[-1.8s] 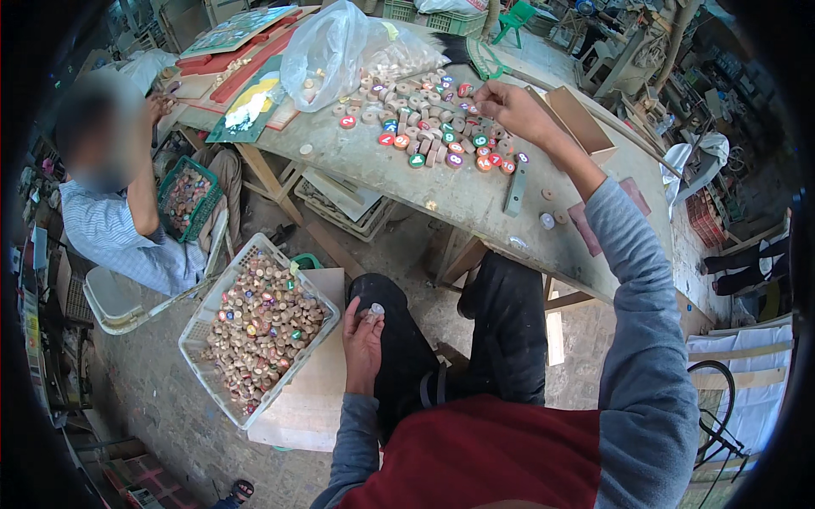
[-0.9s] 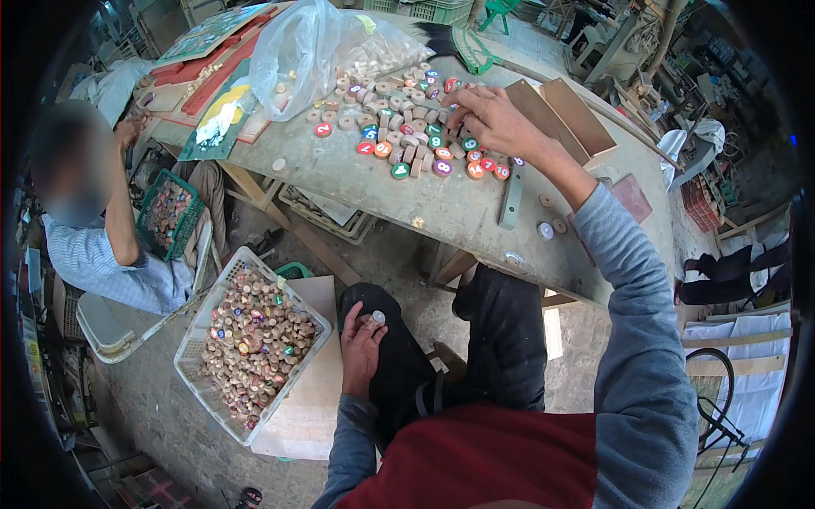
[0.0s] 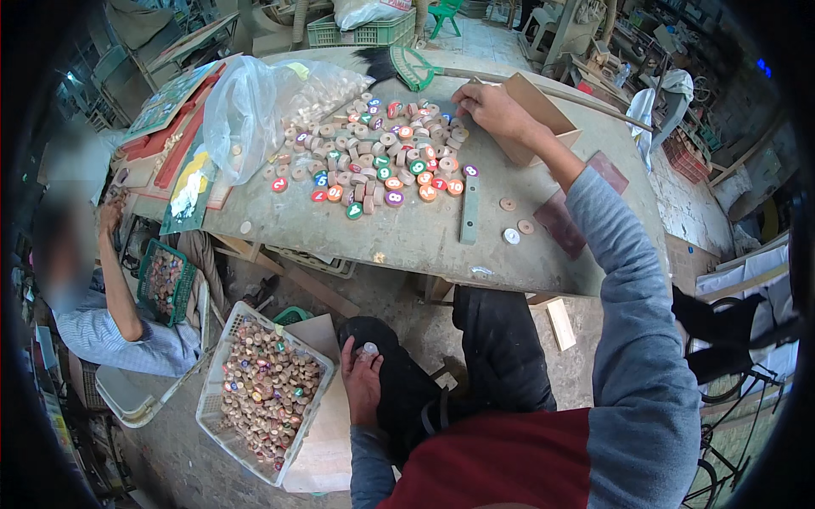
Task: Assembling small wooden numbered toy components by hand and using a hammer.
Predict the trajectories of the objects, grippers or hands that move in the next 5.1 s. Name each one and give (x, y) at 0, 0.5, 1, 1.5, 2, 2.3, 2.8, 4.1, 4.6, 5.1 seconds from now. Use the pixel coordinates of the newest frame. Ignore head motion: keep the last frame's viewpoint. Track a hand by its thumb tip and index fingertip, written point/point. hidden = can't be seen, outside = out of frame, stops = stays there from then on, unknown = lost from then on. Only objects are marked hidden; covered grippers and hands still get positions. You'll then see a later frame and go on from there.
wooden peg with white-faced cap: (369, 350) (368, 351) (367, 348) (419, 343) (441, 363) (448, 355) (445, 355) (379, 348) (397, 342) (399, 340)
red number 13 wooden disc: hidden hidden (468, 139) (486, 288) (477, 350) (474, 350) (465, 356) (537, 250) stops
left hand: (364, 356)/(352, 337) (364, 357)/(350, 337) (363, 355)/(352, 335) (404, 363)/(393, 336) (435, 379)/(421, 360) (437, 374)/(422, 352) (433, 370)/(424, 349) (370, 356)/(371, 346) (390, 346)/(390, 339) (392, 346)/(390, 337)
right hand: (466, 103)/(458, 101) (472, 137)/(450, 127) (482, 133)/(469, 128) (507, 279)/(470, 250) (493, 356)/(473, 320) (485, 356)/(473, 320) (478, 362)/(470, 321) (538, 254)/(538, 226) (495, 202)/(495, 201) (441, 145)/(446, 145)

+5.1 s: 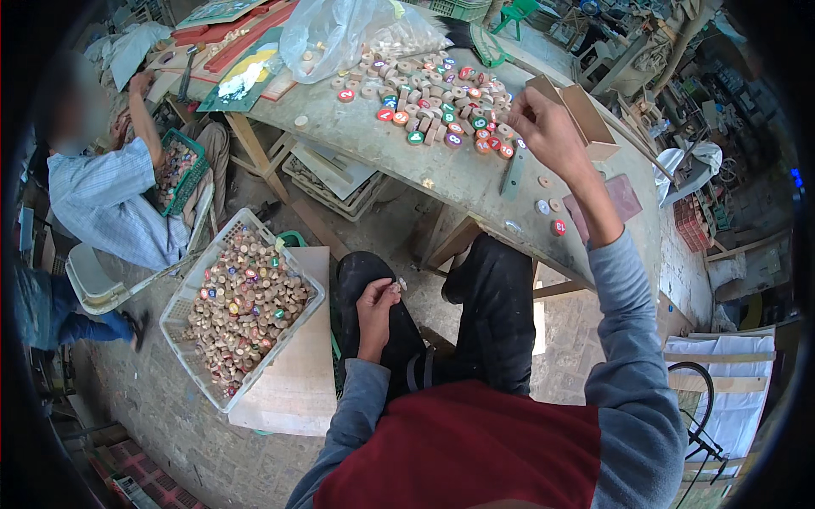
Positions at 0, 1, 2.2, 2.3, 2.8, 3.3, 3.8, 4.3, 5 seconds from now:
wooden disc with center hole: hidden hidden hidden hidden (392, 87) (394, 72) (418, 64) hidden hidden
right hand: (514, 109)/(516, 112) (458, 134)/(456, 116) (398, 57)/(399, 60) (396, 61)/(397, 64) (399, 94)/(394, 89) (403, 62)/(388, 63) (430, 58)/(404, 59) (453, 79)/(436, 74) (460, 91)/(452, 70)

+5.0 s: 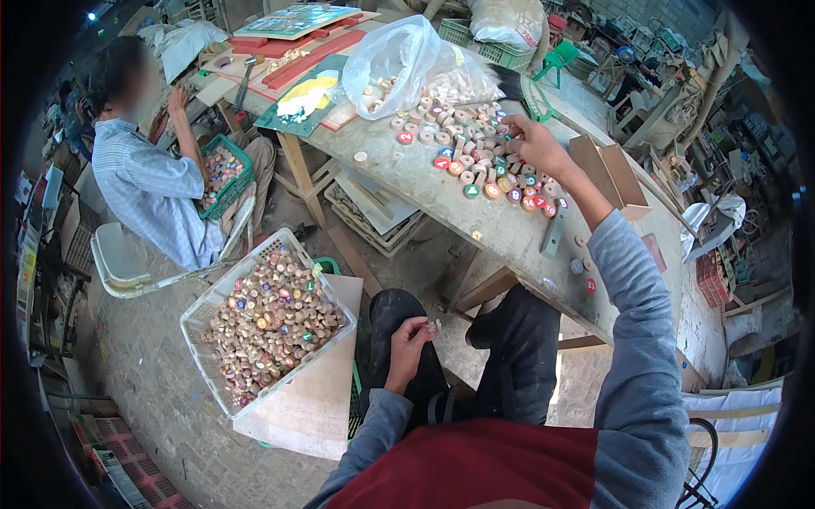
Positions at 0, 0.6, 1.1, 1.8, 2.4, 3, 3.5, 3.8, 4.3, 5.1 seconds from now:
wooden peg with white-faced cap: (434, 326) (434, 327) (433, 328) (427, 329) (422, 329) (424, 329) (423, 329) (421, 322) (439, 300) (468, 330)
thin plain wooden disc: hidden hidden hidden hidden hidden (498, 98) (537, 136) (567, 172) (626, 260) (617, 306)
left hand: (428, 328)/(428, 319) (427, 330)/(428, 320) (427, 330)/(426, 322) (420, 330)/(418, 322) (419, 328)/(416, 320) (421, 329)/(416, 320) (418, 329)/(415, 321) (417, 324)/(415, 314) (426, 306)/(437, 298) (454, 332)/(463, 326)
right hand: (511, 145)/(504, 123) (522, 129)/(522, 121) (529, 96)/(529, 102) (495, 110)/(486, 110) (487, 114)/(473, 107) (494, 95)/(481, 96) (490, 90)/(483, 92) (528, 97)/(519, 94) (627, 263)/(611, 242) (612, 311)/(612, 296)

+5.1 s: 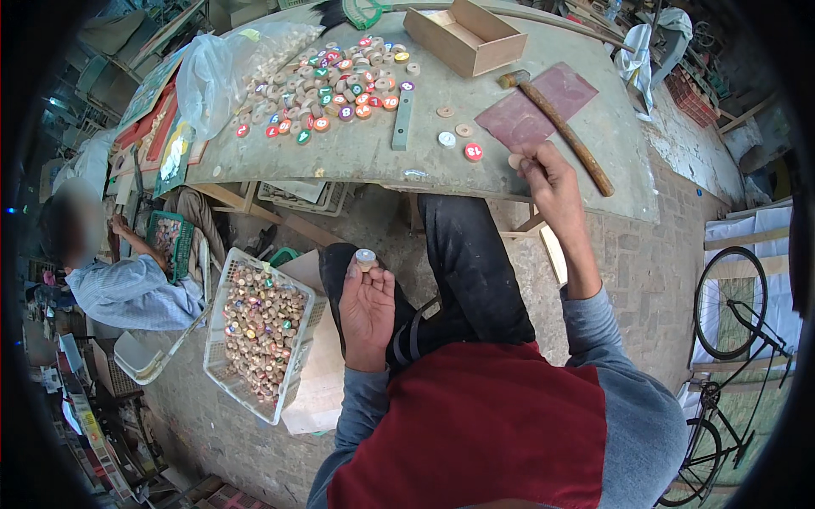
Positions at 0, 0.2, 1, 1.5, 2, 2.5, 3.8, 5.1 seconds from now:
wooden peg with white-faced cap: (365, 260) (369, 262) (402, 261) (405, 268) (381, 273) (368, 277) (371, 275) (360, 271)
wooden disc with white and blue faces: (447, 139) (447, 139) (447, 139) (447, 139) (447, 139) (447, 139) (447, 139) (391, 241)
thin plain wooden disc: (516, 160) (512, 157) (499, 161) stops
left hand: (351, 268)/(359, 259) (354, 271)/(362, 261) (398, 278)/(387, 259) (400, 282)/(392, 261) (378, 285)/(364, 265) (360, 287)/(356, 270) (358, 285)/(354, 265) (343, 283)/(350, 264)
right hand: (526, 167)/(516, 150) (515, 166)/(511, 151) (426, 269)/(407, 227) (421, 281)/(403, 256) (439, 220)/(436, 215) (502, 157)/(497, 140) (478, 161)/(480, 135) (410, 234)/(394, 224)

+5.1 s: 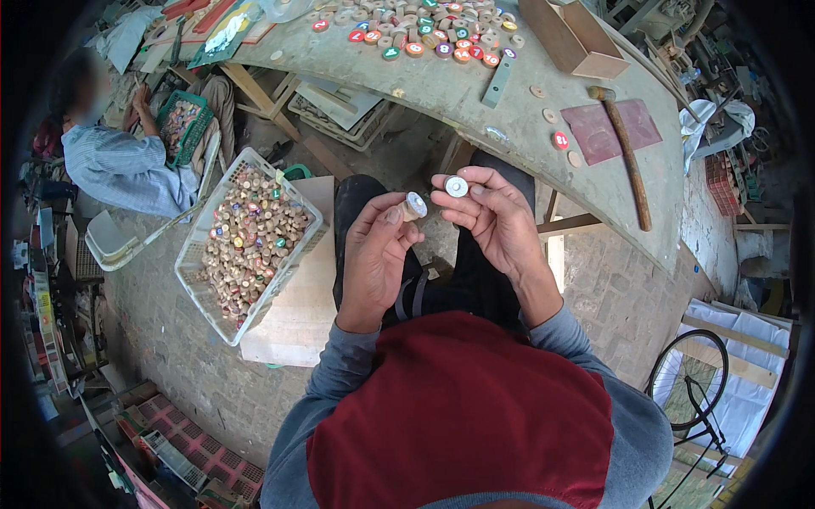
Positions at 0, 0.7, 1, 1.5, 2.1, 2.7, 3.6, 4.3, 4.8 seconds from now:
wooden peg with white-faced cap: (413, 206) (420, 212) (422, 214) (423, 212) (419, 208) (426, 208) (443, 220) (439, 213) (368, 192)
wooden disc with white and blue faces: (456, 187) (438, 204) (436, 207) (434, 208) (430, 204) (429, 192) (446, 207) (439, 201) (366, 182)
left hand: (391, 212)/(404, 195) (401, 217)/(408, 203) (408, 219)/(410, 205) (415, 223)/(412, 205) (410, 220)/(409, 201) (402, 210)/(416, 207) (428, 224)/(433, 212) (433, 221)/(418, 202) (371, 203)/(347, 191)
right hand: (474, 188)/(462, 172) (452, 219)/(449, 183) (450, 221)/(445, 185) (449, 223)/(444, 189) (445, 218)/(442, 174) (435, 224)/(436, 172) (437, 226)/(430, 192) (434, 222)/(451, 145) (480, 192)/(484, 162)

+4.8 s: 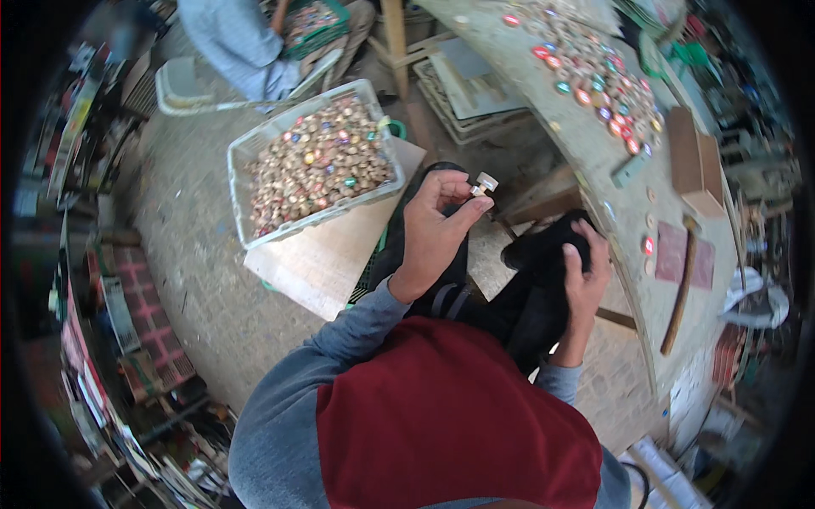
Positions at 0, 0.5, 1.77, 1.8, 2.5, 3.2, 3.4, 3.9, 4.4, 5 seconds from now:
wooden peg with white-faced cap: (480, 190) (422, 169) outside outside (459, 0) stops
wooden disc with white and blue faces: (488, 181) (429, 160) outside outside outside stops
left hand: (478, 201)/(463, 178) (425, 181)/(406, 162) outside outside (533, 138)/(536, 111) (491, 265)/(481, 266) (502, 199)/(507, 195) (548, 89)/(546, 74) (543, 76)/(547, 61) (555, 81)/(550, 70)
right hand: (565, 246)/(582, 223) (544, 234)/(544, 225) (549, 241)/(553, 237) (548, 240)/(552, 237) (557, 239)/(559, 255) (553, 248)/(552, 247) (562, 243)/(559, 237) (560, 241)/(558, 243) (569, 237)/(561, 244) (574, 229)/(564, 244)

